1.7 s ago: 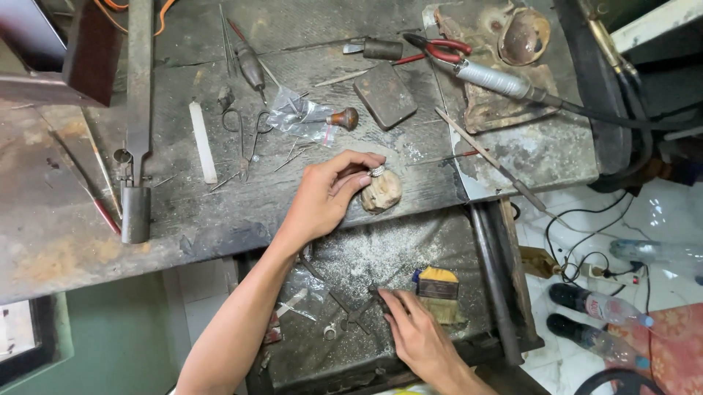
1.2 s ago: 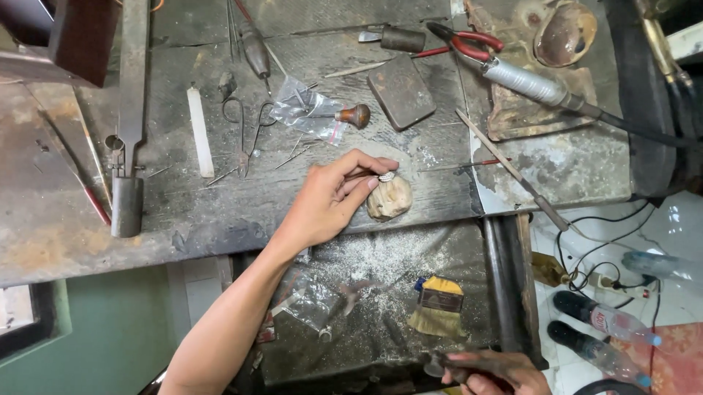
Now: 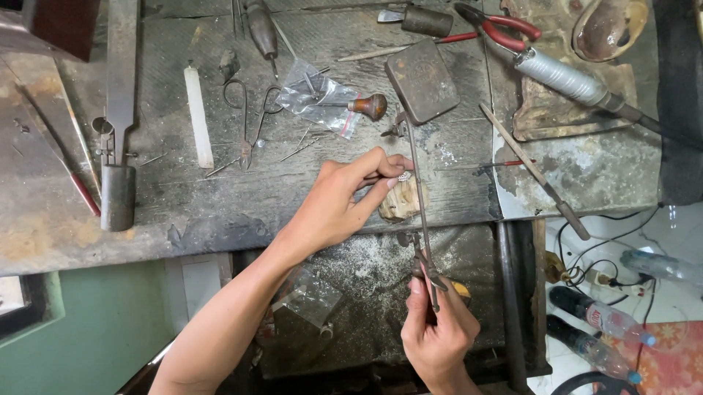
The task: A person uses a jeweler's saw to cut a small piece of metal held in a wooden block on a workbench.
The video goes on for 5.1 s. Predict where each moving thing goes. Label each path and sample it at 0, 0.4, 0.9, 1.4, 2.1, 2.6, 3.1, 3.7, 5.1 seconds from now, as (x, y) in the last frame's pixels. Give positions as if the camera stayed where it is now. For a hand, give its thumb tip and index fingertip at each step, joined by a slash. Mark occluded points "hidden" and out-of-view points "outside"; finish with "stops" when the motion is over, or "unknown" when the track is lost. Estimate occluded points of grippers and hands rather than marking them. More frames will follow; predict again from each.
jeweler's saw: (422, 219) (419, 218) (404, 221) (438, 233) (430, 222) (435, 229) (430, 226) (487, 229) (422, 228)
right hand: (416, 285)/(415, 274) (415, 284)/(416, 271) (415, 290)/(424, 262) (426, 304)/(439, 281) (421, 285)/(427, 264) (422, 299)/(429, 276) (421, 297)/(425, 275) (451, 306)/(456, 287) (429, 298)/(439, 278)

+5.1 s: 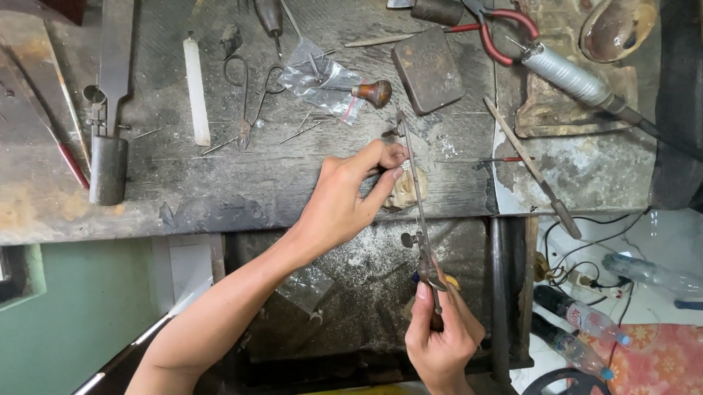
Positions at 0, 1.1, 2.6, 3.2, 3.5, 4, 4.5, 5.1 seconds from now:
jeweler's saw: (421, 217) (418, 215) (420, 216) (421, 200) (424, 203) (427, 219) stops
right hand: (423, 287)/(434, 268) (422, 286)/(430, 267) (428, 294)/(437, 278) (424, 278)/(431, 256) (426, 281)/(434, 261) (433, 298)/(441, 281) stops

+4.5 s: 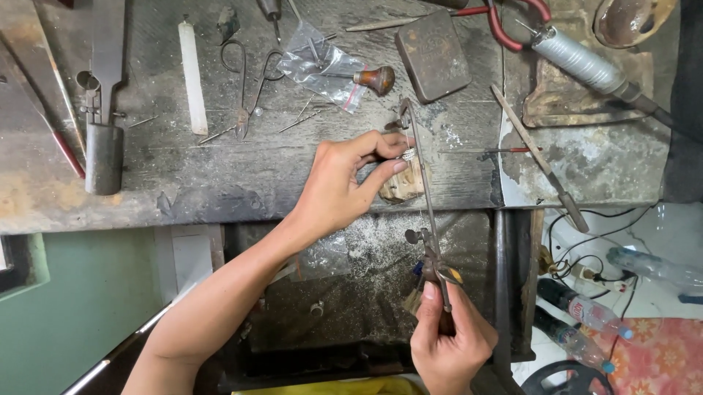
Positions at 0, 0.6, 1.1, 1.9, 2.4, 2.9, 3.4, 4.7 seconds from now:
jeweler's saw: (428, 208) (425, 210) (418, 208) (429, 177) (496, 207) (463, 210) (422, 204) (422, 199)
small silver ring: (409, 155) (407, 154) (406, 155) (408, 154) (403, 120) (409, 155) stops
left hand: (405, 166)/(396, 164) (402, 166)/(392, 165) (398, 166)/(386, 170) (399, 165)/(390, 166) (399, 131)/(396, 131) (405, 165)/(399, 163) (402, 165)/(393, 166) (398, 166)/(394, 165)
right hand: (431, 288)/(445, 276) (432, 288)/(444, 273) (430, 283)/(438, 267) (435, 262)/(448, 247) (471, 284)/(484, 262) (454, 293)/(464, 271) (431, 285)/(446, 264) (431, 280)/(442, 261)

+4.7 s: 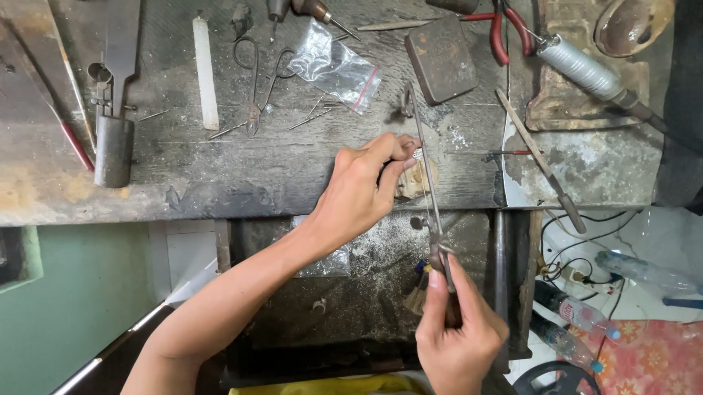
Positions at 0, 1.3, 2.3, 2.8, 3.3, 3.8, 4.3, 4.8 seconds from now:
jeweler's saw: (431, 197) (439, 210) (434, 205) (434, 204) (430, 205) (430, 201) (426, 171) (431, 187)
right hand: (438, 276)/(450, 258) (443, 292)/(454, 271) (444, 282)/(455, 267) (445, 284)/(457, 271) (442, 281)/(447, 266) (443, 276)/(450, 262) (440, 249)/(449, 228) (445, 265)/(457, 243)

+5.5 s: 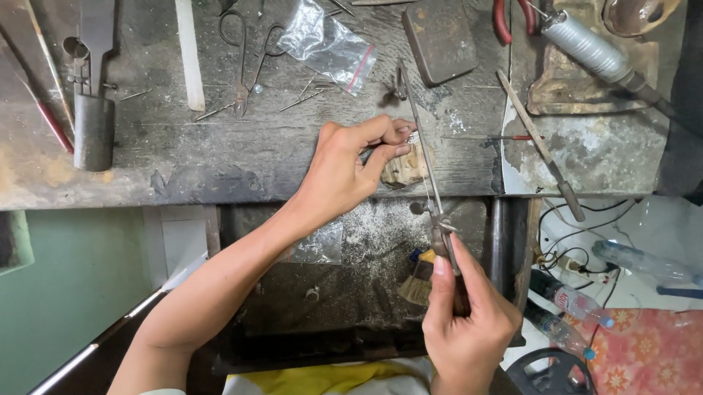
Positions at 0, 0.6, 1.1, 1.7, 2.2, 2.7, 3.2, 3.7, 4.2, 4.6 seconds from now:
jeweler's saw: (431, 180) (466, 194) (498, 183) (441, 190) (438, 190) (435, 188) (430, 181) (439, 161) (438, 172) (482, 175)
left hand: (397, 145)/(393, 154) (406, 147)/(402, 149) (418, 152)/(417, 139) (418, 149)/(412, 144) (415, 151)/(407, 150) (414, 149)/(403, 152) (413, 152)/(400, 153) (416, 147)/(404, 152) (414, 148)/(403, 151) (416, 144)/(425, 130)
right hand: (443, 261)/(456, 241) (466, 285)/(471, 263) (451, 292)/(500, 250) (443, 271)/(456, 250) (442, 268)/(452, 251) (440, 267)/(453, 249) (436, 259)/(449, 239) (438, 242)/(448, 222) (436, 256)/(449, 242) (458, 262)/(473, 239)

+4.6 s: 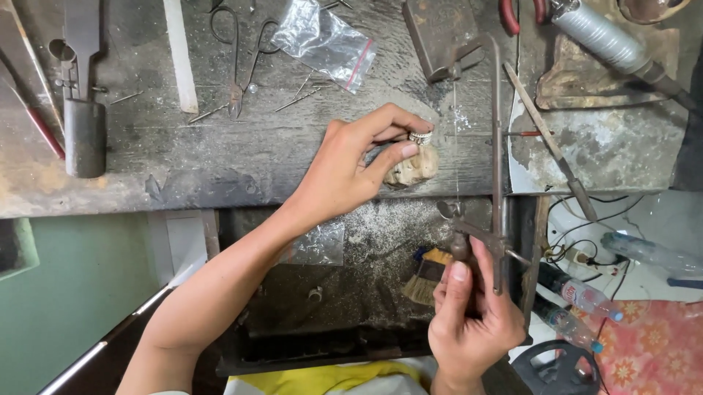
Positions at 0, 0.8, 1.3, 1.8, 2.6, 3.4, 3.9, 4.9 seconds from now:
jeweler's saw: (487, 176) (418, 178) (419, 188) (442, 197) (476, 194) (529, 176) (446, 195) (439, 191)
left hand: (417, 145)/(426, 130) (397, 147)/(401, 154) (399, 149)/(409, 148) (413, 151)/(408, 157) (414, 152)/(416, 148) (418, 156)/(416, 142) (412, 144)/(412, 144) (407, 145)/(402, 148)
right hand: (462, 266)/(477, 243) (435, 251)/(449, 232) (437, 262)/(452, 244) (450, 280)/(463, 271) (471, 288)/(477, 271) (472, 288)/(528, 251) (447, 279)/(462, 262) (447, 270)/(457, 257)

